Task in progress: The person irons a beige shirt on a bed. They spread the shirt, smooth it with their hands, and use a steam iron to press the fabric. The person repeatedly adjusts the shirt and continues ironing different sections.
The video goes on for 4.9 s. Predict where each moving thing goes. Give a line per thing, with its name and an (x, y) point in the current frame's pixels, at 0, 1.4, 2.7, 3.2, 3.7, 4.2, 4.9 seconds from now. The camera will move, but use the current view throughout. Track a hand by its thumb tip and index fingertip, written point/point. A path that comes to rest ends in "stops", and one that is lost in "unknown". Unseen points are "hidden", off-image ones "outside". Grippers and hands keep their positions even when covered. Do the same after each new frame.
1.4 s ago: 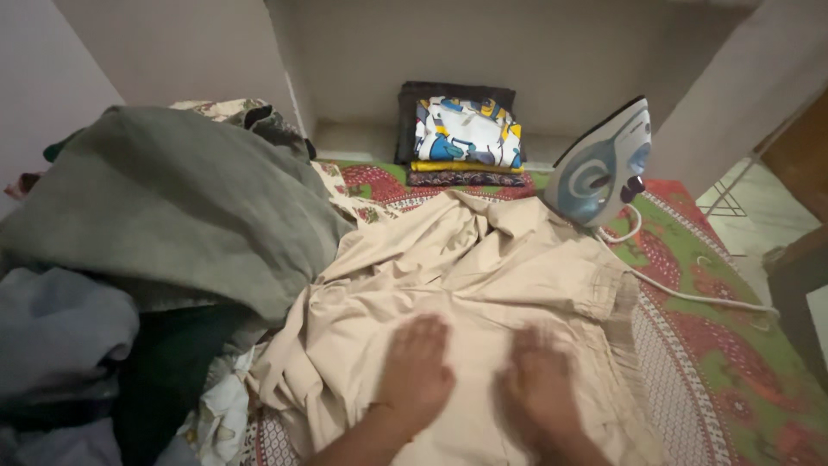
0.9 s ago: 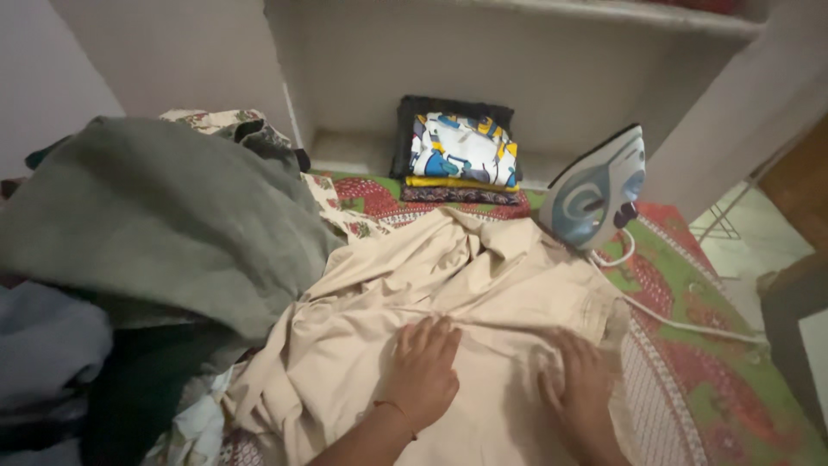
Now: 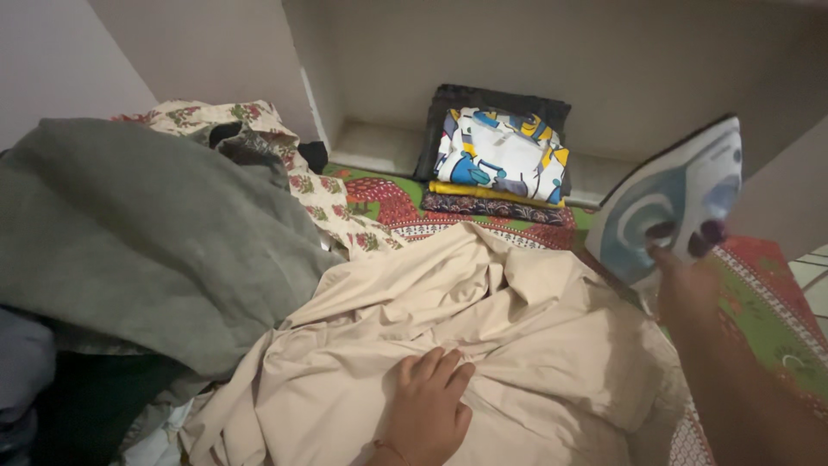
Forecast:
white and blue steam iron: (666, 207) outside outside outside outside outside outside
left hand: (462, 407)/(468, 366) outside outside outside outside outside outside
right hand: (653, 249)/(665, 239) outside outside outside outside outside/(554, 461) (493, 429)/(503, 403)

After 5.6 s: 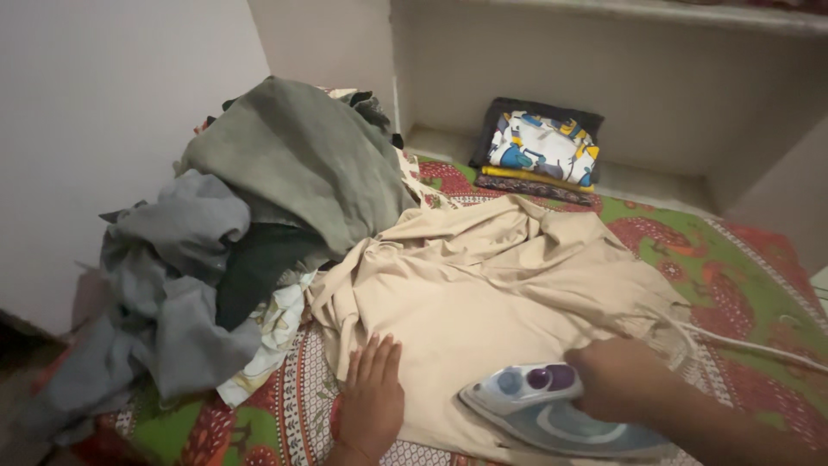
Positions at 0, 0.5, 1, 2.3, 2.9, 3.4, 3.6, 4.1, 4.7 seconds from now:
white and blue steam iron: (556, 410) (598, 361) (579, 428) (599, 404) (558, 392) (542, 384) (540, 338) (508, 404) (512, 314)
right hand: (575, 403)/(575, 376) (614, 350)/(619, 329) (618, 422)/(603, 391) (619, 399)/(620, 369) (582, 384)/(582, 355) (566, 370)/(567, 347) (555, 326)/(560, 309) (540, 393)/(540, 367) (528, 302)/(529, 282)

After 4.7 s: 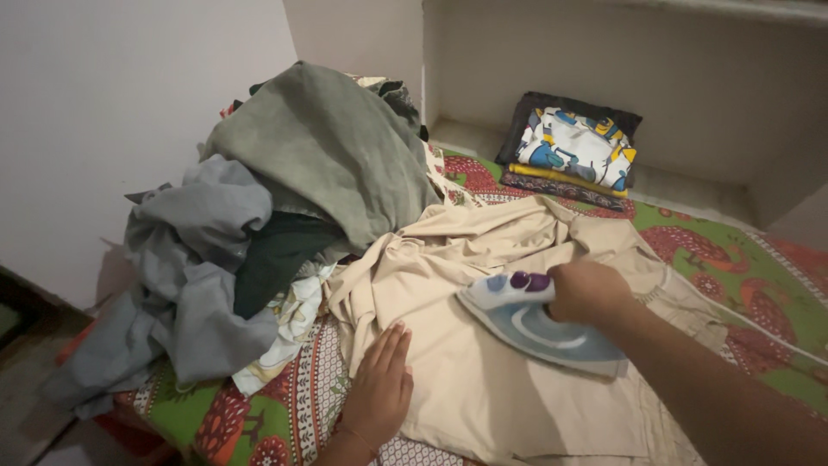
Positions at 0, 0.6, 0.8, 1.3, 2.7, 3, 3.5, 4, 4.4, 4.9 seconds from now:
white and blue steam iron: (537, 321) (588, 416) (592, 368) (603, 414) (707, 255) (768, 199) (783, 255) (764, 241) stops
beige shirt: (492, 330) (492, 330) (492, 330) (492, 330) (492, 330) (492, 330) (492, 330) (505, 330) (500, 320) (546, 346)
left hand: (406, 372)/(406, 332) (411, 376)/(408, 336) (412, 373)/(411, 335) (413, 374)/(410, 335) (478, 333)/(470, 294) (485, 328)/(476, 290) (484, 332)/(476, 294) (454, 431)/(460, 367) (411, 414)/(442, 368) (478, 421)/(487, 421)
right hand: (555, 310)/(556, 289) (616, 412)/(611, 379) (614, 359)/(614, 332) (634, 411)/(621, 370) (736, 279)/(752, 267) (771, 218)/(795, 217) (750, 288)/(804, 289) (565, 420)/(584, 372) (561, 434)/(546, 394) (603, 438)/(595, 417)

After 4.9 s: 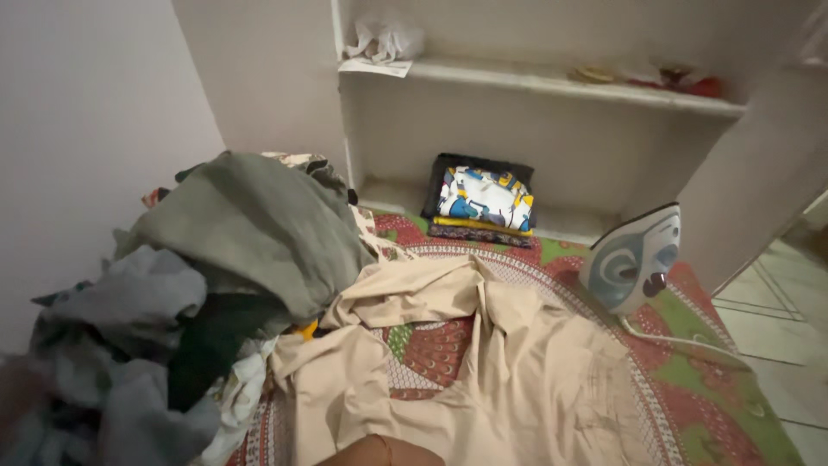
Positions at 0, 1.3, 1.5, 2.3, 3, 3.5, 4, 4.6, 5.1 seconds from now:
beige shirt: (492, 382) (527, 351) (521, 333) (499, 365) (511, 346) (513, 345) (501, 329) (505, 324) (505, 324)
left hand: outside (408, 318)/(406, 312) (405, 319)/(408, 308) (418, 313)/(404, 302) (433, 305)/(420, 307) (398, 309)/(392, 303) (435, 317)/(432, 289) (465, 302)/(462, 278) (464, 300)/(460, 278)
right hand: (550, 460)/(541, 441) (562, 352)/(566, 342) (524, 374)/(521, 329) (560, 346)/(573, 320) (515, 391)/(529, 342) (521, 402)/(533, 360) (519, 343)/(535, 314) (539, 315)/(564, 290) (626, 279)/(645, 276)

